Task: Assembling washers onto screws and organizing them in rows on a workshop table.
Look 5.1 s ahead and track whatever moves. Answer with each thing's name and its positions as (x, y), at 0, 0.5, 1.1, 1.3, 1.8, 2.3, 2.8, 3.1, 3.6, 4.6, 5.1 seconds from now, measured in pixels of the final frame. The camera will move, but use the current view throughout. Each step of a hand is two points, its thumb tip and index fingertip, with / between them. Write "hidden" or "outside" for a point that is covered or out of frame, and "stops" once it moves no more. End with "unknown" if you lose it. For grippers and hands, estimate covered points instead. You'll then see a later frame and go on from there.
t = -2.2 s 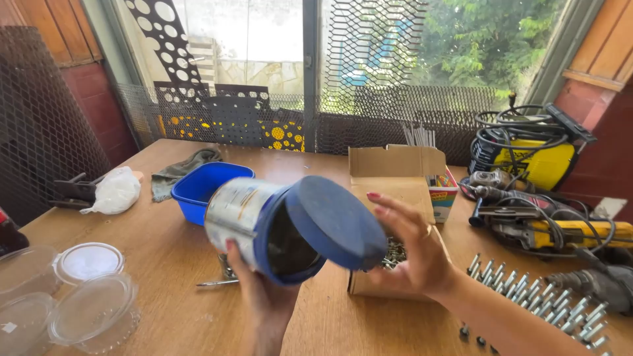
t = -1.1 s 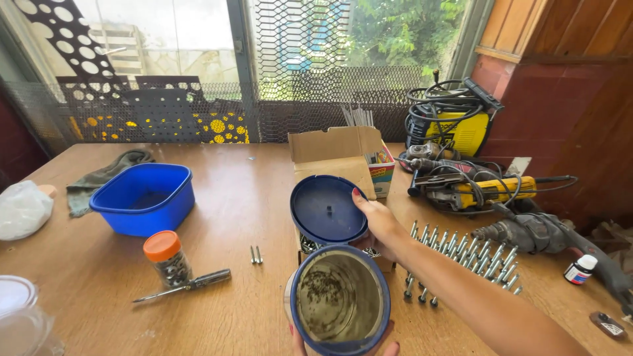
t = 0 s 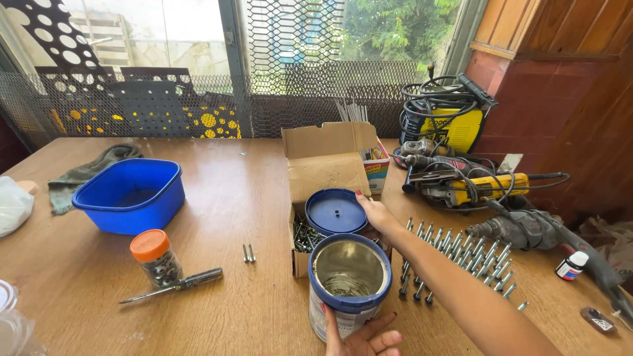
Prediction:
metal can with blue hinged lid: (348, 285) (348, 311) stops
hex-head screw with washer: (405, 286) (405, 286) (417, 208) (379, 218) (337, 232) (370, 253) (395, 268) (394, 273) (389, 274) hidden hidden
left hand: (324, 307)/(398, 318) (340, 341)/(329, 315) (383, 250)/(372, 252) (388, 242)/(391, 241) (352, 235)/(354, 233) (388, 261)/(386, 273) (403, 282)/(406, 300) (403, 290)/(408, 306) (397, 291)/(401, 304) (365, 265)/(353, 236) (364, 269)/(351, 239)
right hand: (358, 191)/(353, 206) (413, 283)/(408, 265) (432, 222)/(439, 210) (399, 236)/(450, 214) (386, 247)/(398, 215) (390, 257)/(377, 236) (395, 273)/(385, 264) (396, 274)/(385, 269) (395, 278)/(382, 266) (352, 282)/(364, 280) (421, 283)/(426, 279)

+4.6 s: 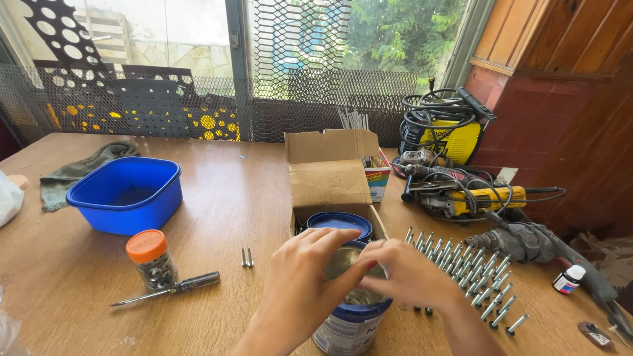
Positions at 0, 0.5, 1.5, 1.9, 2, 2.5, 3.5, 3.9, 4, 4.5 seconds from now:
hex-head screw with washer: hidden (419, 298) (406, 216) (368, 235) (366, 231) (396, 244) (398, 261) (384, 267) (369, 277) (360, 294)
left hand: (372, 262)/(360, 234) (371, 266)/(358, 237) (391, 269)/(383, 246) (379, 244)/(388, 243) (373, 240)/(380, 233) (395, 257)/(393, 251) (400, 266)/(404, 262) (389, 279)/(385, 275) (365, 281)/(354, 284) (339, 289)/(338, 291)
right hand: (354, 281)/(365, 280) (420, 286)/(425, 282) (426, 226)/(422, 220) (392, 246)/(381, 245) (382, 245)/(370, 238) (406, 253)/(397, 233) (408, 251)/(389, 244) (416, 259)/(402, 233) (437, 263)/(425, 235) (443, 315)/(443, 308)

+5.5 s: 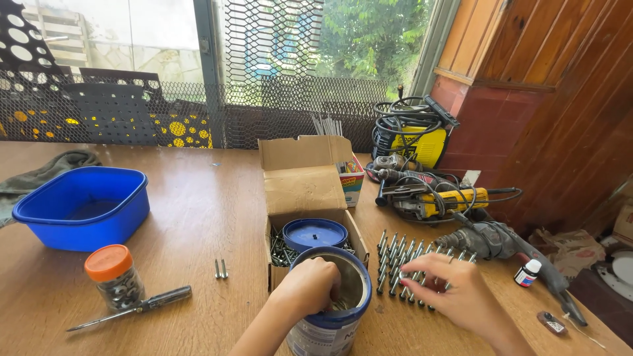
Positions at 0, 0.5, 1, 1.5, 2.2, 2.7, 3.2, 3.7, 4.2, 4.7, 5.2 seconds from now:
hex-head screw with washer: (405, 276) (395, 251) (381, 267) (378, 264) (382, 279) (373, 250) (375, 261) (365, 248) (342, 262) hidden hidden
left hand: (320, 306)/(331, 302) (321, 292)/(329, 290) (377, 301)/(382, 273) (384, 282)/(389, 274) (381, 286)/(399, 281) (376, 272)/(367, 264) (376, 273)/(376, 275) (363, 267)/(363, 265) (347, 267)/(344, 262) (345, 263)/(341, 244) (351, 267)/(347, 258)
right hand: (406, 285)/(401, 274) (405, 247)/(411, 232) (397, 265)/(391, 249) (386, 267)/(370, 260) (391, 271)/(376, 262) (376, 251)/(368, 243) (380, 257)/(379, 247) (377, 254)/(362, 239) (360, 264)/(353, 251) (328, 296)/(339, 299) (335, 295)/(328, 305)

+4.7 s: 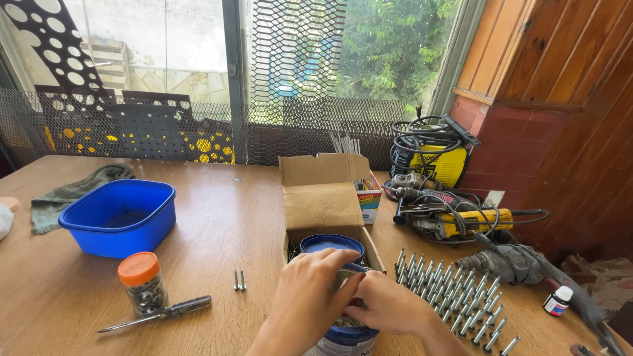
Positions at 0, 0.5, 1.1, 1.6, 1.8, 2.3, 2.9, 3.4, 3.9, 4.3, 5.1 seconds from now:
hex-head screw with washer: (400, 303) (400, 303) (400, 303) (399, 301) (397, 301) (403, 227) (370, 243) (407, 288) (406, 287) (404, 274) (401, 277)
left hand: (361, 275)/(358, 257) (367, 279)/(363, 270) (368, 279)/(363, 271) (369, 280)/(363, 272) (370, 281)/(365, 277) (391, 290)/(386, 281) (373, 264)/(377, 257) (405, 298)/(410, 289) (403, 297)/(412, 289) (411, 299)/(407, 286) (405, 292)/(407, 285)
right hand: (344, 309)/(355, 312) (351, 309)/(344, 318) (415, 285)/(414, 277) (408, 297)/(405, 288) (403, 301)/(400, 295) (422, 249)/(421, 248) (393, 267)/(390, 257) (413, 279)/(401, 274) (415, 272)/(397, 270) (410, 272)/(399, 261) (405, 274)/(395, 272)

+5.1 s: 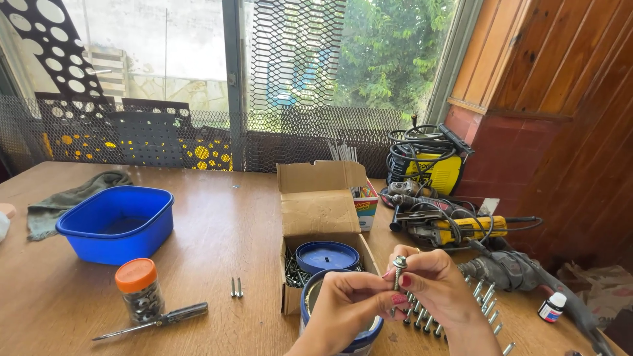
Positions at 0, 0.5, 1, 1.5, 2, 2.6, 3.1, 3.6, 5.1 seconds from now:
hex-head screw with washer: (397, 281) (335, 303) hidden hidden hidden hidden hidden hidden hidden
hex-head screw with washer: (508, 348) (508, 348) (508, 348) (508, 348) (508, 348) outside (495, 274) (354, 284) (360, 259)
left hand: (401, 297)/(403, 290) (346, 265)/(338, 228) (351, 266)/(348, 243) (355, 274)/(350, 248) (363, 282)/(355, 255) (366, 284)/(359, 257) (385, 307)/(379, 275) (381, 293)/(374, 277) (371, 271)/(366, 270)
right hand: (401, 279)/(391, 277) (335, 314)/(336, 313) (317, 329)/(319, 328) (315, 308)/(331, 307) (488, 323)/(489, 308) (517, 355)/outside (521, 311)/(519, 277) (377, 295)/(374, 274) (361, 288)/(357, 280)

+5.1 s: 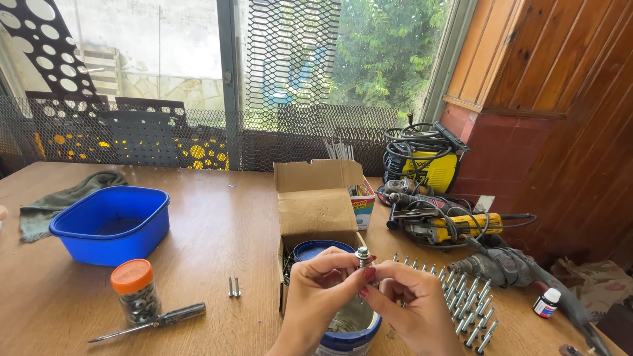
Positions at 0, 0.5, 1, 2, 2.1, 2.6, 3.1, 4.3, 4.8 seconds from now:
hex-head screw with washer: (364, 263) (361, 261) (359, 261) (363, 264) (367, 269) (376, 285) (332, 274) hidden hidden
left hand: (372, 272)/(367, 271) (369, 266)/(371, 268) (365, 266)/(371, 265) (370, 272)/(373, 265) (372, 276)/(375, 262) (378, 290)/(386, 278) (352, 270)/(325, 210) (356, 278)/(339, 231) (356, 279)/(341, 233)
right hand: (361, 289)/(357, 281) (357, 290)/(354, 281) (356, 287)/(358, 289) (361, 286)/(358, 278) (366, 276)/(364, 269) (381, 271)/(370, 262) (349, 283)/(348, 281) (402, 301)/(411, 291) (405, 312)/(410, 291)

